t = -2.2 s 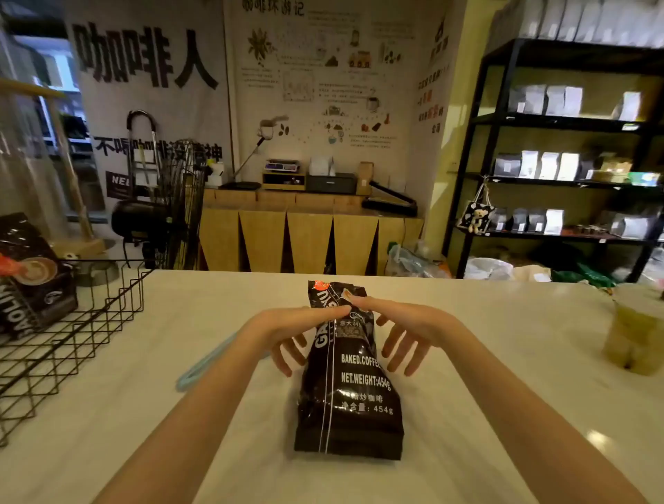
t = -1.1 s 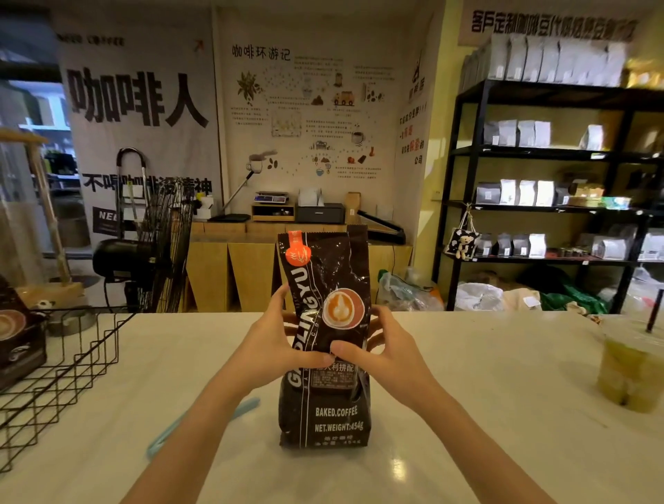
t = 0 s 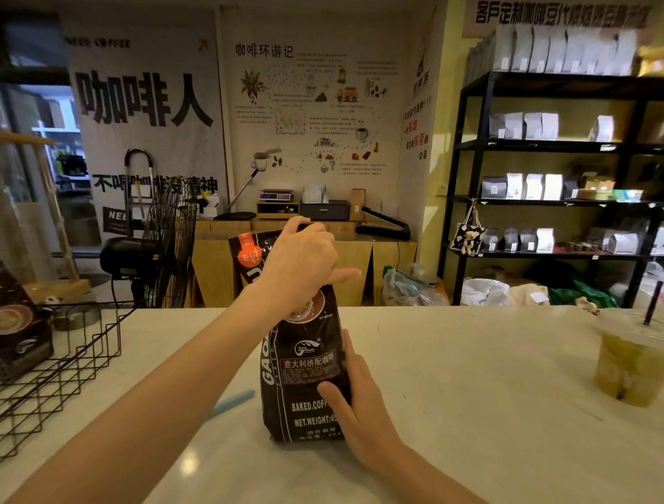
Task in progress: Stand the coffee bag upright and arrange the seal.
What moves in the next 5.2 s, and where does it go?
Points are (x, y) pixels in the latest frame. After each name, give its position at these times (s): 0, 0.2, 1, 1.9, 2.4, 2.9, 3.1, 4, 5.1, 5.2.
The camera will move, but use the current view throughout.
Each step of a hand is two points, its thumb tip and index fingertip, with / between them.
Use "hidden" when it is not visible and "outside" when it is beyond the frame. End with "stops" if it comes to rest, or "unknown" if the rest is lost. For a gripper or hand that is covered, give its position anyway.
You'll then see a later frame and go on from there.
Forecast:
dark brown coffee bag: (301, 338) (299, 337) (284, 355) (292, 354) (302, 358) (313, 356) (322, 359) (338, 349) (344, 350) (344, 351)
left hand: (362, 267)/(325, 269) (355, 262)/(317, 268) (355, 269)/(314, 280) (361, 262)/(323, 285) (305, 288)/(290, 248) (304, 373)/(298, 338) (320, 364)/(314, 334) (324, 363)/(323, 331) (328, 371)/(317, 334) (327, 374)/(316, 336)
right hand: (315, 377)/(339, 328) (319, 376)/(336, 335) (329, 363)/(304, 382) (328, 365)/(310, 374) (308, 348)/(314, 316) (318, 283)/(367, 225) (283, 280)/(288, 262) (301, 259)/(319, 261) (332, 277)/(335, 275) (332, 275)/(336, 273)

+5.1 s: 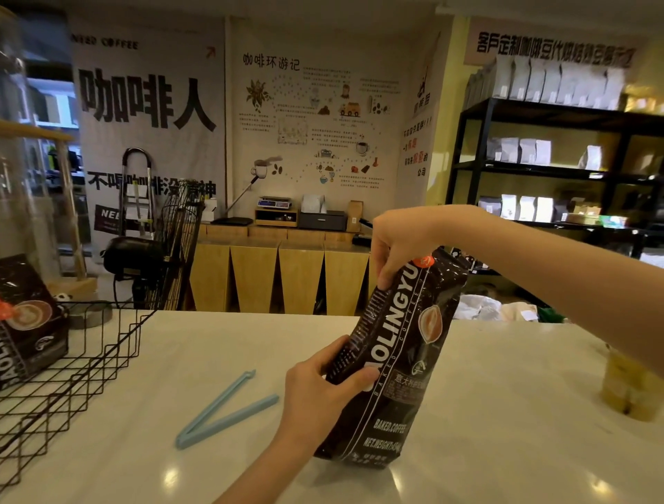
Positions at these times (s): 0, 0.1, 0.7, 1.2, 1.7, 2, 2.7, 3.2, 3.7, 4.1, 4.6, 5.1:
dark brown coffee bag: (394, 355) (394, 356) (376, 360) (384, 370) (364, 366) (363, 366) (358, 366) (365, 363) (361, 362) (357, 357) (357, 358) (358, 389)
left hand: (381, 375)/(367, 340) (379, 378)/(364, 341) (379, 347)/(360, 321) (372, 329)/(378, 329) (355, 327)/(352, 318) (369, 329)/(356, 307) (362, 298)/(351, 286) (345, 265)/(360, 277) (334, 257)/(347, 252) (316, 295)/(296, 246) (340, 310)/(348, 284) (347, 321)/(347, 296)
right hand: (373, 286)/(378, 284) (374, 284)/(379, 282) (336, 275)/(365, 269) (326, 257)/(370, 264) (374, 303)/(389, 283) (361, 326)/(371, 300) (376, 311)/(367, 301) (389, 288)/(381, 284) (388, 273)/(376, 279) (396, 301)/(414, 250) (383, 314)/(379, 280) (390, 320)/(380, 291)

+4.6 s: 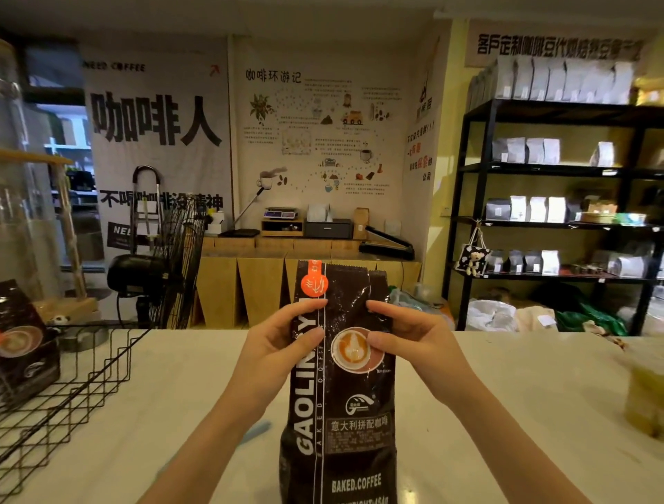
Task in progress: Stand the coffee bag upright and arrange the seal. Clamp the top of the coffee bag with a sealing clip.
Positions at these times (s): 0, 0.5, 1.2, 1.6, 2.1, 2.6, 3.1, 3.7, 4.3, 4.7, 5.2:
dark brown coffee bag: (340, 389) (342, 423) (340, 428) (341, 427) (341, 427) (341, 431) (339, 431) (340, 425) (340, 436) stops
light blue sealing clip: (252, 432) (252, 432) (252, 432) (252, 432) (252, 432) (252, 432) (252, 432) (211, 438) (315, 343) (349, 353) (343, 347)
left hand: (322, 335)/(330, 306) (328, 347)/(331, 318) (326, 338)/(330, 331) (326, 337)/(327, 325) (318, 327)/(334, 332) (316, 315)/(334, 331) (290, 314)/(310, 318) (200, 443)/(199, 440) (272, 327)/(285, 325) (313, 332)/(317, 312) (309, 329)/(313, 314)
right hand: (369, 338)/(364, 300) (376, 345)/(366, 312) (373, 338)/(362, 321) (375, 335)/(365, 306) (373, 329)/(360, 328) (372, 325)/(356, 330) (363, 315)/(352, 329) (364, 313)/(353, 329) (370, 316)/(356, 327) (368, 319)/(352, 320) (386, 305)/(366, 296)

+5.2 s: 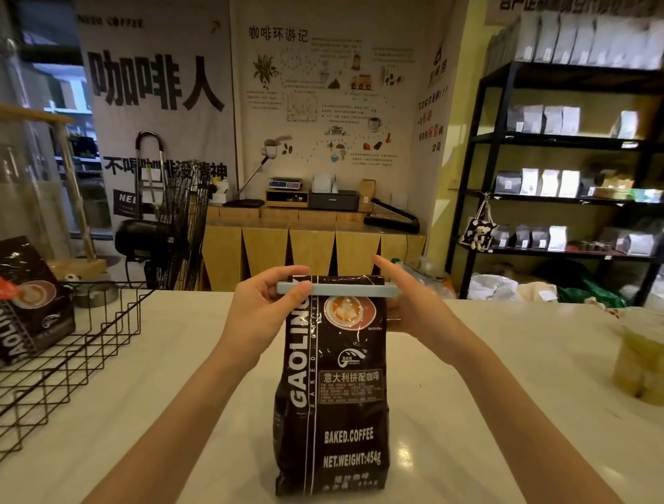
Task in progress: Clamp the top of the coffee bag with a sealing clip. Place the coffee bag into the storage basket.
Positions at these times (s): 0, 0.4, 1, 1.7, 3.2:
dark brown coffee bag: (333, 385) (333, 385) (333, 386) (333, 386) outside
light blue sealing clip: (338, 290) (339, 288) (343, 289) (348, 289) outside
left hand: (309, 284)/(313, 269) (306, 285)/(308, 269) (376, 287)/(372, 263) (366, 298)/(340, 239) outside
right hand: (385, 263)/(366, 256) (385, 287)/(366, 287) (386, 288)/(370, 284) (382, 288)/(370, 284) outside

